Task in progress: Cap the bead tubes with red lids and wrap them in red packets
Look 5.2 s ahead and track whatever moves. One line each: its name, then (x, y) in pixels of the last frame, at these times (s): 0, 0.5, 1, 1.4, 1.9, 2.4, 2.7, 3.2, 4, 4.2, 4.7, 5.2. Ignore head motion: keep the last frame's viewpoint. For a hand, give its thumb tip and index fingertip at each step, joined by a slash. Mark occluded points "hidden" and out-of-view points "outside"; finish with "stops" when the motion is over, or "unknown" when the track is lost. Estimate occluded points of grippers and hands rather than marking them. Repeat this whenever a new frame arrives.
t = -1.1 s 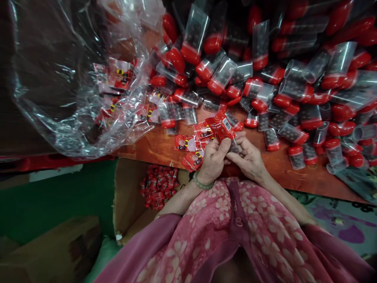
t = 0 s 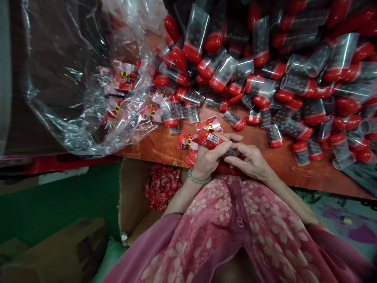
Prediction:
clear bead tube with red lid: (229, 150) (228, 138) (228, 136) (230, 135) (229, 139) (131, 195) hidden hidden hidden hidden hidden hidden
red printed packet sleeve: (210, 140) (213, 127) (216, 127) (220, 129) (227, 139) (131, 195) hidden hidden hidden hidden hidden hidden
clear bead tube with red lid: (234, 120) (234, 120) (234, 120) (234, 120) (234, 120) (234, 120) (234, 120) (234, 120) (234, 120) (238, 120) (264, 132) (256, 136)
red printed packet sleeve: (191, 159) (191, 159) (191, 159) (191, 159) (191, 159) (191, 159) (191, 159) (204, 155) hidden hidden hidden hidden
left hand: (232, 141)/(230, 146) (224, 131)/(225, 131) (231, 131)/(230, 130) (230, 129)/(233, 131) (237, 144)/(238, 149) (144, 190)/(138, 191) (174, 168)/(170, 161) (211, 162)/(201, 151) (215, 153)/(214, 144) (218, 144)/(220, 139) (224, 143)/(222, 143) (220, 141)/(219, 149)
right hand: (223, 159)/(224, 157) (225, 145)/(224, 142) (221, 144)/(224, 141) (225, 149)/(234, 137) (228, 161)/(242, 145) (238, 144)/(236, 143) (236, 131)/(236, 121) (219, 147)/(217, 137) (235, 123)/(237, 110) (239, 126)/(240, 116) (256, 135)/(257, 127) (250, 139)/(246, 135)

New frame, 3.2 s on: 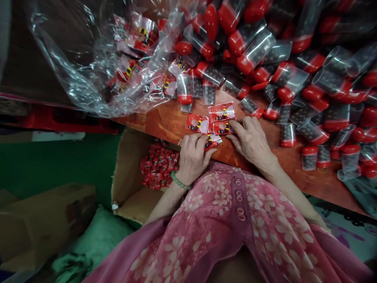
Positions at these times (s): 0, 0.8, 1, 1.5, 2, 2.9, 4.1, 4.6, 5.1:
clear bead tube with red lid: (252, 107) (252, 107) (256, 110) (289, 124) (279, 127) (274, 134) (263, 156) (265, 164) (263, 175)
red printed packet sleeve: (211, 141) hidden hidden hidden hidden hidden (236, 150) (237, 160) (238, 163)
left hand: (217, 149)/(208, 136) (224, 140)/(224, 131) (228, 132)/(230, 128) (235, 131)/(232, 131) (231, 130)/(227, 137) (233, 129)/(233, 134) (240, 157)/(232, 154) (240, 165)/(233, 161) (239, 168)/(232, 165)
right hand: (227, 135)/(227, 125) (250, 114)/(255, 100) (254, 117)/(256, 108) (274, 128)/(275, 120) (266, 131)/(261, 127) (267, 138)/(270, 131) (260, 159)/(256, 153) (262, 165)/(259, 159) (262, 174)/(254, 171)

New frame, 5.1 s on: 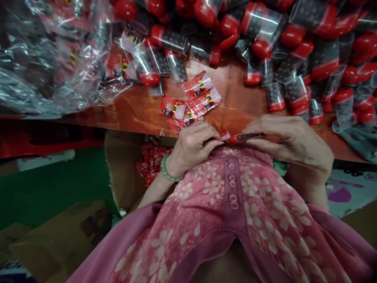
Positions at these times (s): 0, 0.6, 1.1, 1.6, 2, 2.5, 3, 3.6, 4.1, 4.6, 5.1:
clear bead tube with red lid: (245, 138) (239, 144) (237, 138) (241, 126) (245, 123) (246, 123) (250, 111) (250, 108) (247, 104) (242, 104) (239, 104)
red printed packet sleeve: (223, 137) (224, 145) (222, 145) (226, 139) (229, 136) (230, 136) (227, 112) (224, 101) (229, 86) (227, 80) (225, 84)
left hand: (226, 142)/(219, 142) (228, 150)/(219, 147) (230, 151)/(230, 150) (239, 137)/(236, 141) (239, 129)/(242, 125) (242, 124)/(242, 123) (235, 118)/(233, 116) (241, 103)/(236, 113) (237, 93)/(230, 103) (232, 83)/(232, 104) (227, 80)/(229, 98)
right hand: (250, 141)/(240, 140) (242, 147)/(234, 148) (235, 143)/(228, 142) (235, 130)/(234, 126) (241, 125)/(241, 121) (241, 122)/(243, 120) (247, 103)/(250, 106) (248, 101)/(253, 101) (246, 108)/(242, 103) (242, 105)/(237, 106) (242, 106)/(238, 107)

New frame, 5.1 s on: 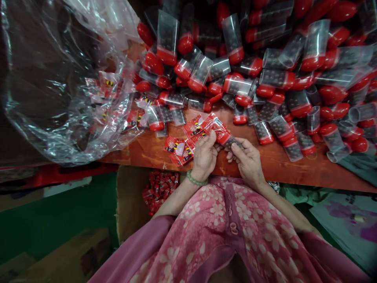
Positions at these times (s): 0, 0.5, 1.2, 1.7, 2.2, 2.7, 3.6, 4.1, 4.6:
clear bead tube with red lid: (230, 142) (233, 140) (228, 142) (226, 143) (227, 139) (228, 140) (226, 137) (225, 136) (225, 131)
red printed packet sleeve: (216, 128) (211, 127) (214, 126) (212, 130) (211, 127) (216, 129) (217, 124) (217, 123) (220, 118)
left hand: (216, 126)/(221, 137) (215, 125)/(220, 136) (220, 126)/(224, 140) (219, 130)/(226, 137) (223, 132)/(225, 136) (227, 135)/(230, 134) (219, 131)/(222, 145) (219, 129)/(227, 135) (225, 130)/(234, 128)
right hand: (232, 144)/(231, 142) (234, 142)/(233, 141) (224, 146)/(225, 144) (223, 148)/(220, 147) (223, 146)/(220, 143) (225, 147)/(223, 148) (223, 142)/(224, 146) (221, 142)/(222, 147) (227, 139)/(224, 144)

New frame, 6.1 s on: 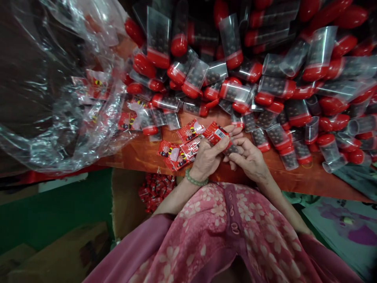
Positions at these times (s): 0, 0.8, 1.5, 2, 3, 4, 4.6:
clear bead tube with red lid: (229, 145) (228, 143) (224, 153) (124, 204) hidden hidden hidden
red printed packet sleeve: (217, 136) (223, 138) (224, 153) (124, 204) hidden hidden hidden
red printed packet sleeve: (191, 130) (191, 130) (191, 130) (191, 130) (200, 129) (198, 125) (196, 125)
left hand: (233, 137)/(234, 136) (231, 139)/(231, 144) (234, 157)/(239, 151) (140, 196)/(127, 186) (199, 134)/(200, 130) (198, 131)/(197, 127) (197, 128)/(195, 133)
right hand: (229, 154)/(232, 147) (227, 153)/(233, 143) (226, 172)/(233, 163) (248, 149)/(245, 147) (357, 162)/(353, 166) (366, 170)/(359, 155) (271, 141)/(266, 129)

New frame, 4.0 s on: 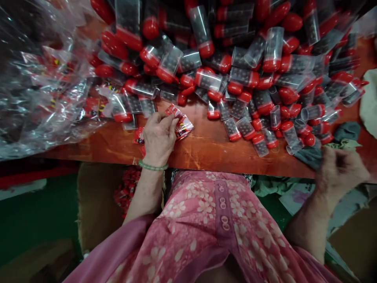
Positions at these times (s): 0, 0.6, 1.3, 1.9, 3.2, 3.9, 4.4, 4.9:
clear bead tube with red lid: (232, 129) (232, 129) (219, 137) (214, 130) (208, 140) (205, 137) (204, 138) (204, 131)
red printed packet sleeve: (176, 115) (174, 115) (177, 117) (186, 135) (193, 144) (193, 143) (191, 141) (182, 130)
left hand: (175, 120)/(175, 118) (175, 117)/(172, 123) (174, 119)/(174, 122) (190, 141)/(183, 139) (195, 146)/(196, 144) (197, 140)/(201, 146) (200, 143)/(203, 144) (176, 126)/(189, 118)
right hand: (312, 147)/(308, 137) (242, 128)/(238, 118) (222, 142)/(220, 133) (216, 136)/(220, 125) (207, 141)/(202, 136) (201, 138)/(202, 131) (201, 138)/(204, 131) (205, 128)/(208, 126)

